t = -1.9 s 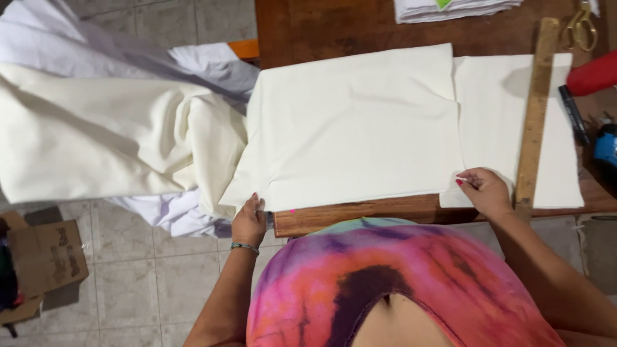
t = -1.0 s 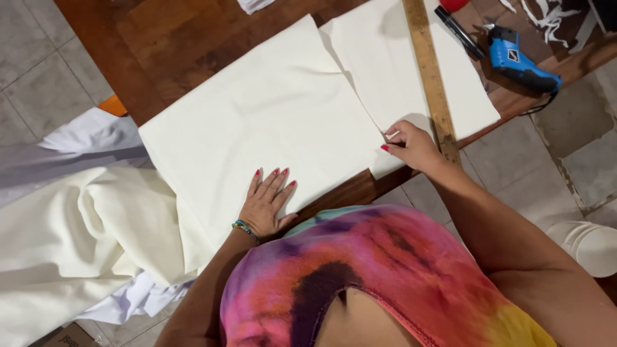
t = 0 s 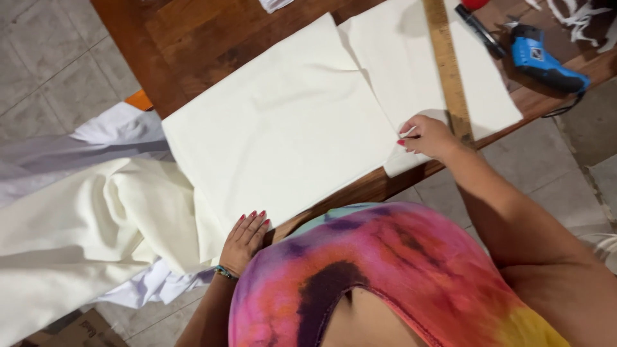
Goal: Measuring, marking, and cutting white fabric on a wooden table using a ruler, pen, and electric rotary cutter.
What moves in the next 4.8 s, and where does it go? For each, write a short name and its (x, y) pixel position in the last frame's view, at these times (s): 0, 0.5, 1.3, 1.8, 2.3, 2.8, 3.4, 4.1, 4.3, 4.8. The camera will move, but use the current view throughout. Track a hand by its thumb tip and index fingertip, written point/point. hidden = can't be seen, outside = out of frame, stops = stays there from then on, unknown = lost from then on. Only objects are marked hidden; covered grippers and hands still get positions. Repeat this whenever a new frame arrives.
long white fabric: (260, 145) (260, 152) (260, 151) (254, 155) (254, 154) (251, 155) (252, 150) (251, 142) stops
left hand: (265, 234)/(272, 222) (238, 251)/(246, 234) (239, 247)/(240, 243) (246, 238)/(240, 233) (243, 237)/(244, 236) (279, 220)/(274, 208) (313, 202)/(318, 172) (314, 200)/(316, 171) (316, 202)/(317, 172) (308, 187)/(316, 171)
right hand: (404, 144)/(405, 132) (410, 137)/(414, 129) (410, 134)/(415, 124) (409, 138)/(411, 127) (405, 144)/(406, 131) (407, 144)/(407, 133) (377, 97)/(376, 92) (324, 11)/(331, 8) (335, 8)/outside (298, 77)/(295, 41)

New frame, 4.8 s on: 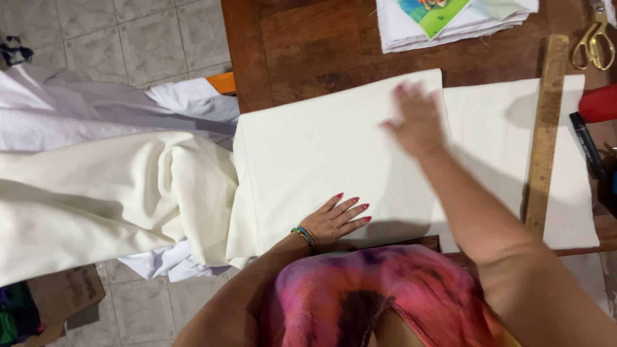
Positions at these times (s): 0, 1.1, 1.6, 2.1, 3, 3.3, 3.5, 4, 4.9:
long white fabric: (313, 169) (317, 177) (314, 165) (322, 160) (318, 170) (315, 176) (314, 178) (317, 179) (320, 173)
cut white fabric piece: (516, 162) (516, 162) (516, 162) (509, 182) (509, 174) (512, 171) (512, 171) (512, 171) (520, 171)
left hand: (353, 231)/(368, 220) (299, 171)/(276, 144) (296, 155)/(273, 126) (335, 214)/(327, 179) (333, 249)/(334, 212) (331, 251)/(334, 214) (329, 253)/(333, 217) (328, 257)/(334, 221) (398, 239)/(404, 220)
right hand: (383, 123)/(396, 90) (372, 146)/(381, 115) (406, 203)/(411, 178) (447, 233)/(440, 216) (454, 252)/(467, 229) (456, 253)/(466, 229) (457, 251)/(465, 229) (461, 251)/(467, 228) (528, 281)/(554, 268)

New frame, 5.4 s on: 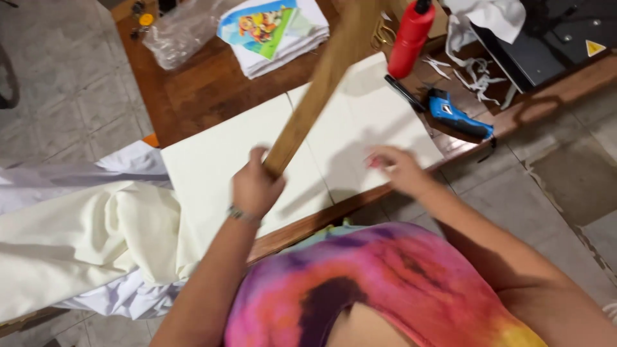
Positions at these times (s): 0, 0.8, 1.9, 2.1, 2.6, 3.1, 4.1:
wooden ruler: (323, 85) (334, 190) (336, 189) stops
black marker pen: (405, 93) (405, 93) (405, 93) (405, 93) (405, 93) (395, 90) (456, 176)
left hand: (286, 178)/(270, 152) (305, 216)/(305, 196) (309, 213)/(307, 193) (310, 211)/(308, 191) (311, 210)/(308, 190) (304, 208)/(299, 193) (326, 201)/(318, 187)
right hand: (375, 170)/(370, 160) (442, 157)/(435, 141) (449, 160)/(439, 140) (449, 160)/(440, 138) (440, 150)/(434, 134) (409, 100)/(407, 91) (447, 163)/(440, 165)

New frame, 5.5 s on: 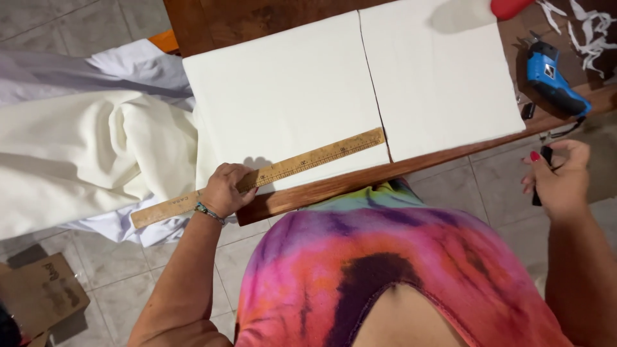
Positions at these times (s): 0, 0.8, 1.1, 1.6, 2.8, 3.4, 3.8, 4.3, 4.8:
wooden ruler: (262, 176) (264, 175) (266, 173) (279, 169) (278, 166) (280, 167) (279, 167) (276, 167) (257, 105)
black marker pen: (541, 176) (484, 203) (482, 198) (323, 168) (284, 179) (285, 177) (284, 178) (355, 155) (408, 83)
left hand: (254, 187)/(250, 169) (259, 185)/(257, 167) (260, 184)/(260, 165) (262, 185)/(258, 163) (264, 185)/(260, 163) (265, 187)/(261, 163) (265, 187)/(261, 163) (265, 181)/(261, 161) (236, 126)/(229, 103)
right hand: (540, 158)/(554, 150) (483, 200)/(480, 184) (459, 182)/(456, 178) (313, 183)/(306, 171) (274, 189)/(268, 181) (276, 190)/(271, 183) (275, 188)/(268, 180) (341, 156)/(335, 144) (394, 90)/(402, 62)

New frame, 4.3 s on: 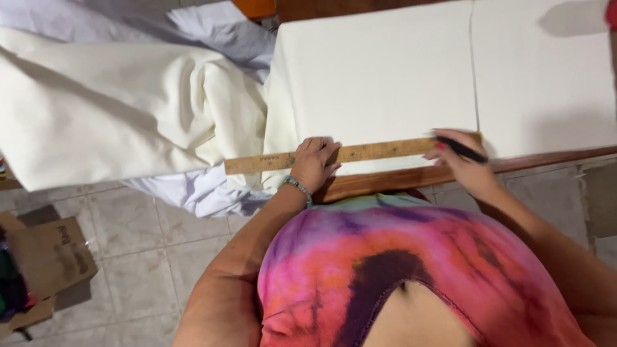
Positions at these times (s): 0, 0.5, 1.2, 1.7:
wooden ruler: (354, 153) (348, 87) (339, 38) (343, 35)
black marker pen: (459, 148) (511, 85) (473, 35) (466, 18)
left hand: (339, 166)/(339, 145) (322, 105)/(322, 80) (319, 55)/(322, 30) (321, 57)/(324, 33)
right hand: (439, 149)/(433, 135) (490, 90)/(507, 62) (465, 49)/(475, 15) (447, 13)/outside

